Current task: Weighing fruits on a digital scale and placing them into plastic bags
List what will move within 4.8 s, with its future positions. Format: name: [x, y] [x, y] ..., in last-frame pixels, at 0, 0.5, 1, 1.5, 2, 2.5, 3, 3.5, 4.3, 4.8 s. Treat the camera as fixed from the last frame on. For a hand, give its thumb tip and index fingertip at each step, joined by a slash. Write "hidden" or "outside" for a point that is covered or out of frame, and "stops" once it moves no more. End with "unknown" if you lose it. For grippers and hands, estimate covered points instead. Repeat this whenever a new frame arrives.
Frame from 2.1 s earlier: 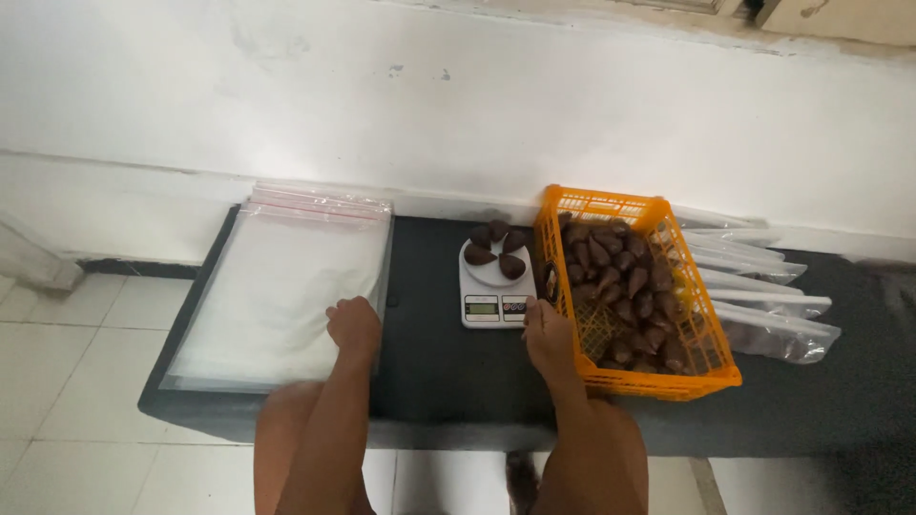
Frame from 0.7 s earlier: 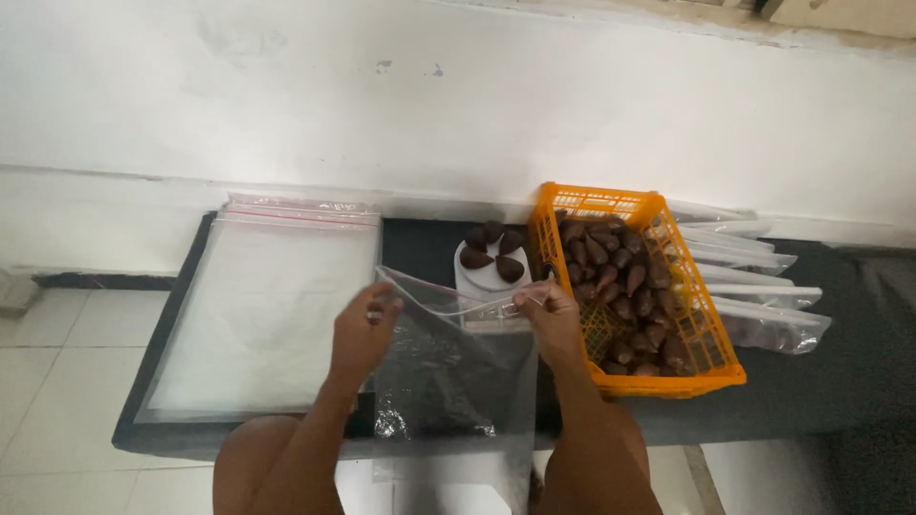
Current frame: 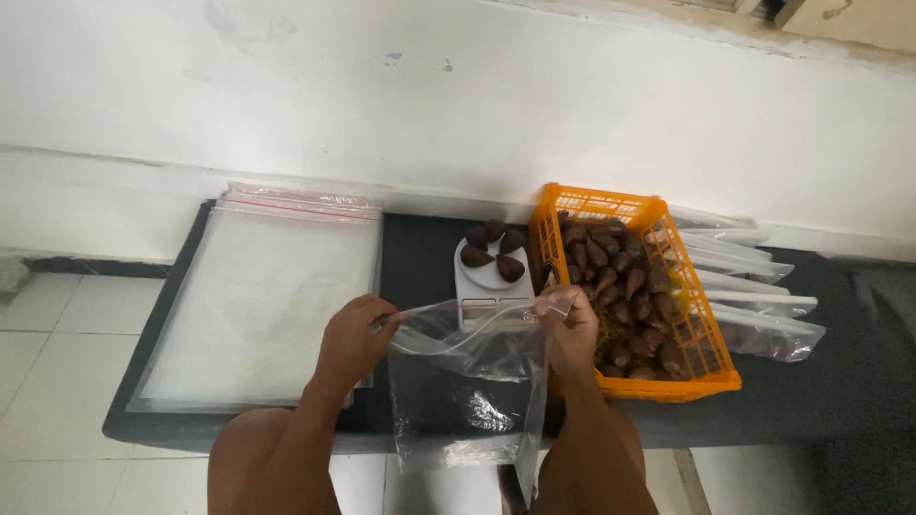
clear plastic zip bag: [467, 383] [465, 362] [473, 325] [458, 249] [413, 246] [383, 284] [377, 277] [390, 262] [396, 265] [401, 286]
left hand: [401, 314]/[397, 313] [417, 318]/[411, 324] [366, 307]/[365, 310] [348, 248]/[344, 228] [296, 304]/[300, 294] [307, 352]/[301, 349] [285, 345]/[273, 337] [311, 332]/[298, 324] [314, 321]/[317, 318] [325, 343]/[328, 353]
right hand: [536, 303]/[550, 303] [491, 327]/[550, 284] [588, 295]/[601, 273] [582, 242]/[564, 230] [539, 267]/[534, 266] [457, 336]/[454, 330] [458, 331]/[460, 318] [481, 317]/[481, 308] [482, 303]/[482, 299] [488, 307]/[487, 296]

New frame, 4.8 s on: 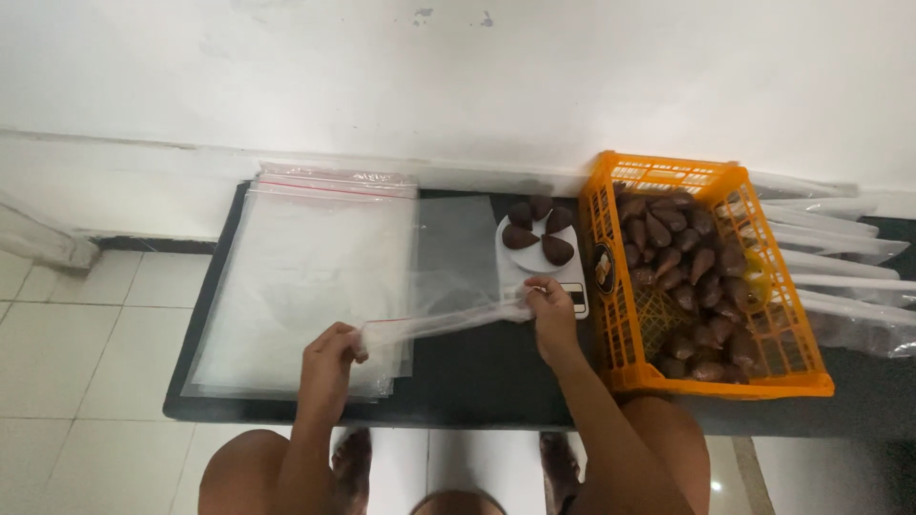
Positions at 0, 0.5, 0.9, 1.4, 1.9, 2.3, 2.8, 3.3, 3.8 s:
clear plastic zip bag: [434, 275] [427, 265] [426, 269] [424, 264] [429, 266] [445, 275] [451, 292] [456, 269] [458, 275]
left hand: [357, 335]/[360, 346] [347, 326]/[344, 329] [341, 332]/[343, 318] [340, 320]/[331, 309] [345, 319]/[335, 317] [363, 319]/[355, 310] [362, 318]/[355, 332] [364, 312]/[355, 302] [364, 315]/[358, 309]
right hand: [529, 295]/[527, 283] [508, 320]/[508, 289] [497, 320]/[493, 298] [521, 299]/[523, 285] [523, 295]/[532, 277] [549, 294]/[552, 278] [552, 295]/[557, 302] [555, 286]/[565, 272] [556, 289]/[561, 278]

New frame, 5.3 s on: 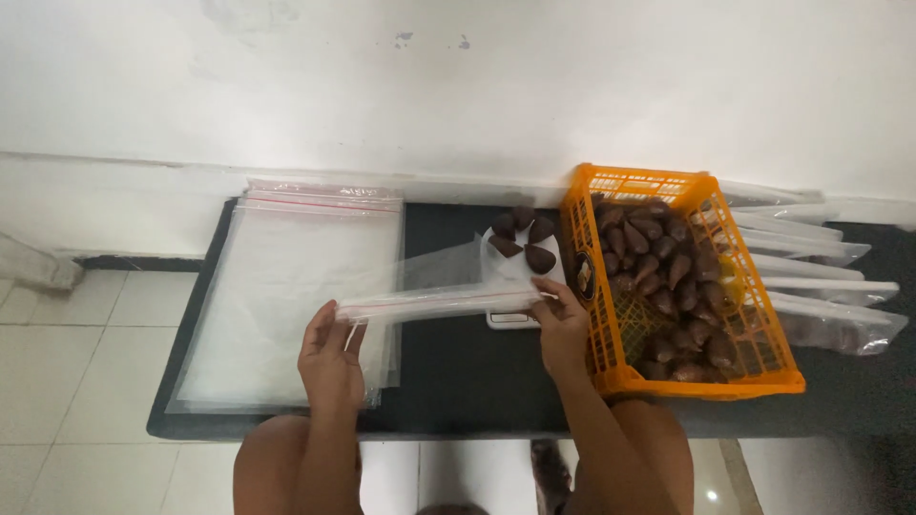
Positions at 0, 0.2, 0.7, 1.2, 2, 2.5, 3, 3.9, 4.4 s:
clear plastic zip bag: [437, 286] [447, 283] [455, 303] [452, 296] [461, 289] [464, 323] [454, 302] [471, 314] [460, 307]
left hand: [342, 320]/[332, 306] [354, 321]/[347, 307] [384, 327]/[380, 336] [373, 324]/[369, 322] [366, 322]/[362, 316] [383, 329]/[379, 341] [359, 324]/[356, 308] [384, 328]/[385, 325] [384, 326]/[361, 330]
right hand: [531, 301]/[536, 278] [539, 294]/[545, 280] [538, 303]/[533, 297] [533, 314]/[532, 305] [546, 295]/[555, 285] [548, 300]/[542, 312] [554, 305]/[555, 283] [552, 303]/[553, 294] [553, 307]/[551, 299]

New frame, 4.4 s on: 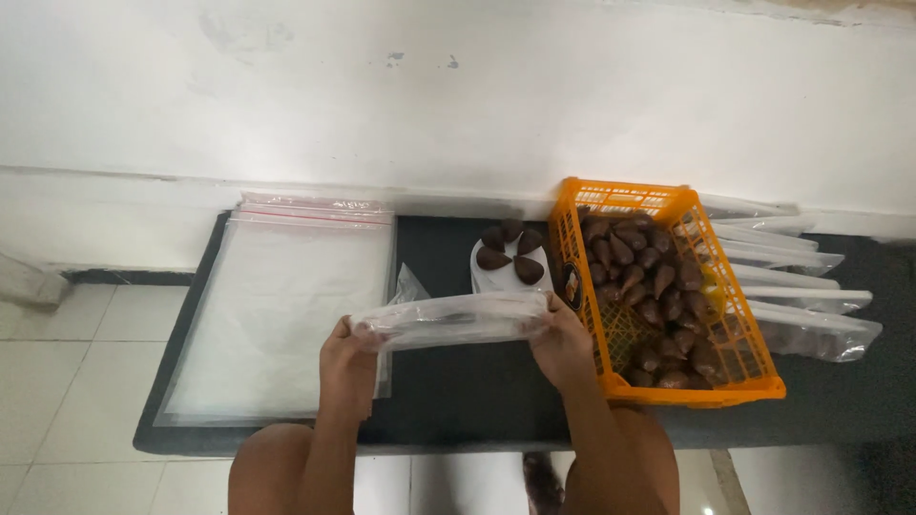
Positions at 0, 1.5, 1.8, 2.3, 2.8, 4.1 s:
clear plastic zip bag: [452, 315] [453, 331] [467, 330] [450, 336] [442, 341] [486, 355]
left hand: [378, 334]/[354, 338] [372, 338]/[363, 351] [400, 346]/[395, 333] [362, 355]/[362, 341] [372, 355]/[367, 330] [450, 376]/[452, 354]
right hand: [543, 314]/[540, 306] [536, 314]/[539, 323] [561, 318]/[568, 335] [542, 328]/[537, 320] [533, 342]/[515, 318] [546, 331]/[558, 346]

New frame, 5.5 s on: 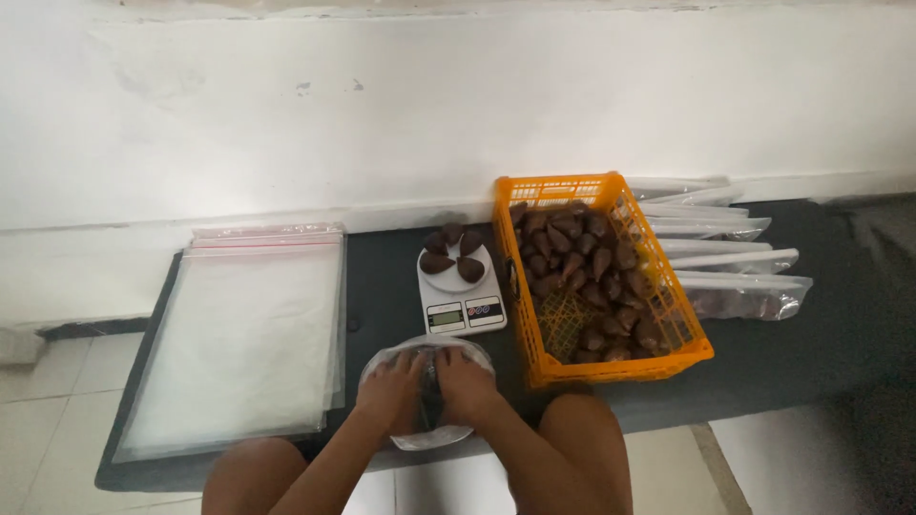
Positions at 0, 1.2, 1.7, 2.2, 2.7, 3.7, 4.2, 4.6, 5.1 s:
clear plastic zip bag: [426, 389] [426, 384] [427, 385] [426, 369] [435, 378] [428, 390] [425, 387] [434, 381] [435, 391]
brown salak fruit: [469, 269] [469, 269] [469, 269] [469, 269] [472, 265] [446, 327] [427, 377] [432, 359] [416, 372]
right hand: [438, 424]/[440, 350] [435, 343]/[436, 339] [435, 344]/[433, 338] [430, 333]/[428, 332] [457, 293]/[462, 272] [430, 338]/[435, 308] [424, 393]/[414, 364] [432, 377]/[428, 349] [419, 388]/[412, 360]

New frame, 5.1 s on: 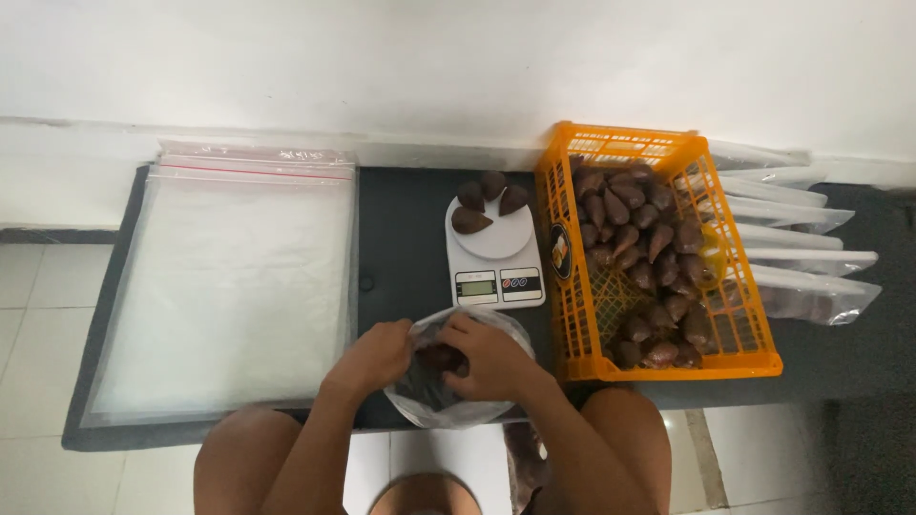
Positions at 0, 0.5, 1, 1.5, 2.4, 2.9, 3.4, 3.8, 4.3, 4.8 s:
brown salak fruit: [469, 220] [469, 220] [469, 220] [469, 220] [487, 249] [478, 304] [459, 310] [455, 312] stops
left hand: [410, 340]/[407, 342] [413, 334]/[408, 335] [412, 331]/[403, 332] [431, 314]/[414, 305] [420, 311]/[410, 304] [421, 314]/[408, 305] [428, 316]/[422, 292] [457, 321]/[448, 294] [443, 307]/[442, 292] [443, 315]/[439, 286]
right hand: [444, 378]/[436, 343] [436, 364]/[434, 332] [448, 361]/[436, 329] [491, 277]/[491, 262] [474, 259]/[483, 230] [457, 325]/[473, 288] [479, 300]/[472, 298] stops

